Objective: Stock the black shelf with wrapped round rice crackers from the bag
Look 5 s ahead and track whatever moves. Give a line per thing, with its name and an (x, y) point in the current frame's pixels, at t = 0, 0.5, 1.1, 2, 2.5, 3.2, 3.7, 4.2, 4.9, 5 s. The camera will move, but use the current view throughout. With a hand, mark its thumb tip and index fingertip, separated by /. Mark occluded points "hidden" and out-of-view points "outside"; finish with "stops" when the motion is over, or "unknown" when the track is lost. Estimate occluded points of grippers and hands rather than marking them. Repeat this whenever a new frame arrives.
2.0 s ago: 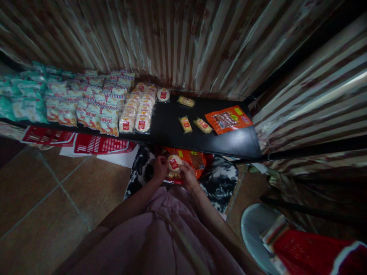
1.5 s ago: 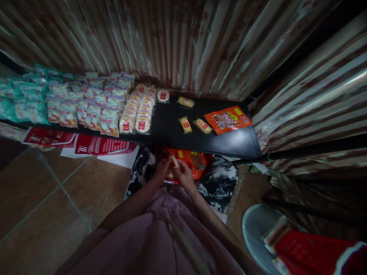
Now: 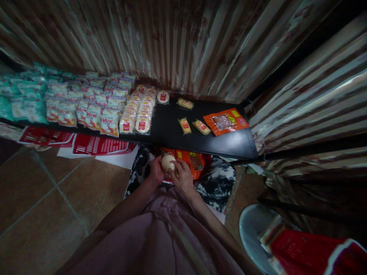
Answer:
wrapped round rice cracker: (168, 163) (169, 162) (174, 160) (173, 158) (171, 147) (167, 128) (166, 120) (165, 113) (164, 105) (164, 104)
left hand: (164, 156)/(169, 155) (163, 154)/(169, 156) (174, 163)/(172, 158) (168, 157)/(167, 154) (163, 148)/(166, 143) (162, 133)/(162, 127) (162, 127)/(163, 120) (164, 120)/(165, 116) (165, 111)/(166, 107) (165, 111)/(166, 106)
right hand: (172, 170)/(172, 162) (168, 171)/(171, 161) (175, 167)/(173, 162) (180, 162)/(177, 161) (177, 151)/(176, 150) (173, 135)/(176, 131) (170, 128)/(172, 125) (168, 120)/(171, 118) (167, 111)/(169, 108) (167, 110)/(169, 107)

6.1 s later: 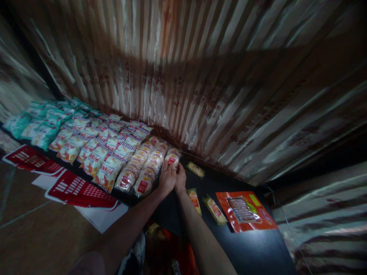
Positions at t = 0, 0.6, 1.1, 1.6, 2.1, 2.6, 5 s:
left hand: (173, 169)/(175, 165) (173, 169)/(175, 165) (173, 168)/(175, 164) (173, 174)/(177, 170) (171, 193)/(175, 189) (166, 222)/(169, 218) unknown
right hand: (174, 168)/(177, 163) (175, 168)/(176, 163) (175, 169)/(174, 164) (175, 174)/(173, 170) (174, 192)/(170, 187) (172, 223)/(167, 215) (157, 253)/(160, 239)

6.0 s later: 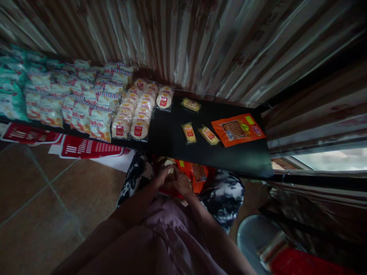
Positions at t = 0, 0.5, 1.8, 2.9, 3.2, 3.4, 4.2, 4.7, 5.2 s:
wrapped round rice cracker: (170, 168) (173, 174) (171, 175) (175, 181) (176, 180) (177, 179) (181, 178) (180, 177) (172, 178)
right hand: (173, 175)/(174, 165) (178, 184)/(176, 173) (176, 182)/(174, 173) (182, 182)/(179, 180) (182, 181)/(179, 177) (182, 181)/(180, 178) (185, 182)/(185, 177) (183, 184)/(183, 177) (178, 188)/(175, 179)

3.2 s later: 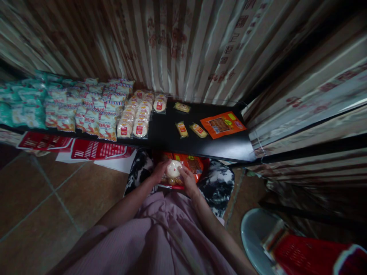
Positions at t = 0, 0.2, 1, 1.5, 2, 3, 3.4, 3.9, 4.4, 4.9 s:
wrapped round rice cracker: (174, 169) (175, 168) (178, 166) (178, 167) (171, 168) (171, 167) (171, 167) (172, 173) (172, 178) (177, 170)
left hand: (171, 160)/(173, 165) (171, 160)/(173, 162) (172, 164)/(172, 165) (172, 165)/(170, 164) (167, 164)/(168, 165) (168, 164)/(169, 162) (168, 164)/(168, 161) (170, 168)/(171, 165) (173, 170)/(172, 170) (162, 160)/(167, 164)
right hand: (179, 167)/(177, 167) (179, 168)/(178, 168) (182, 169)/(182, 167) (180, 171)/(180, 166) (176, 176)/(173, 168) (176, 181)/(170, 175) (182, 173)/(182, 169) (179, 170)/(181, 165) (173, 175)/(173, 171) (182, 169)/(182, 165)

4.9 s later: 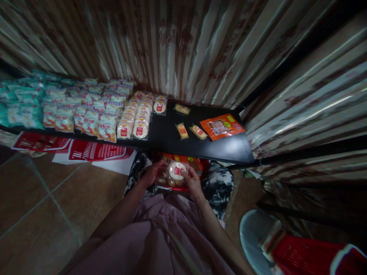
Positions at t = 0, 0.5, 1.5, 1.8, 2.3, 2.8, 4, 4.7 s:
wrapped round rice cracker: (177, 171) (174, 170) (170, 165) (167, 165) (164, 161) (162, 146) (160, 123) (159, 115)
left hand: (162, 161)/(167, 166) (169, 169)/(169, 167) (165, 163)/(166, 162) (164, 163)/(165, 163) (161, 157)/(162, 157) (156, 147)/(158, 144) (159, 136)/(160, 128) (163, 126)/(162, 120)
right hand: (182, 170)/(182, 166) (179, 172)/(181, 167) (176, 167)/(175, 165) (173, 166)/(174, 164) (171, 164)/(171, 163) (169, 150)/(168, 149) (164, 130)/(168, 125) (164, 122)/(166, 116)

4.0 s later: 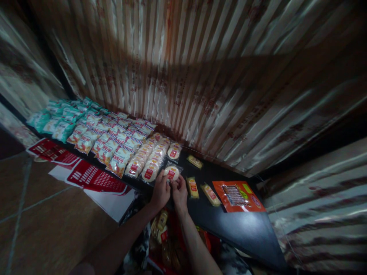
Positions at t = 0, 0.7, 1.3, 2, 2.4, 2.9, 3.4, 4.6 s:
wrapped round rice cracker: (171, 173) (172, 164) (172, 162) (173, 158) stops
left hand: (166, 184)/(169, 176) (173, 175)/(173, 168) (173, 173)/(173, 165) (173, 168)/(174, 161) (171, 169)/(173, 162) (171, 169)/(174, 162) (170, 169)/(174, 161) (178, 200)/(181, 201)
right hand: (173, 181)/(177, 175) (174, 170)/(177, 164) (175, 168)/(178, 162) (175, 164)/(179, 159) (175, 165)/(177, 159) (177, 166)/(178, 160) (177, 160)/(179, 157) (180, 198)/(176, 188)

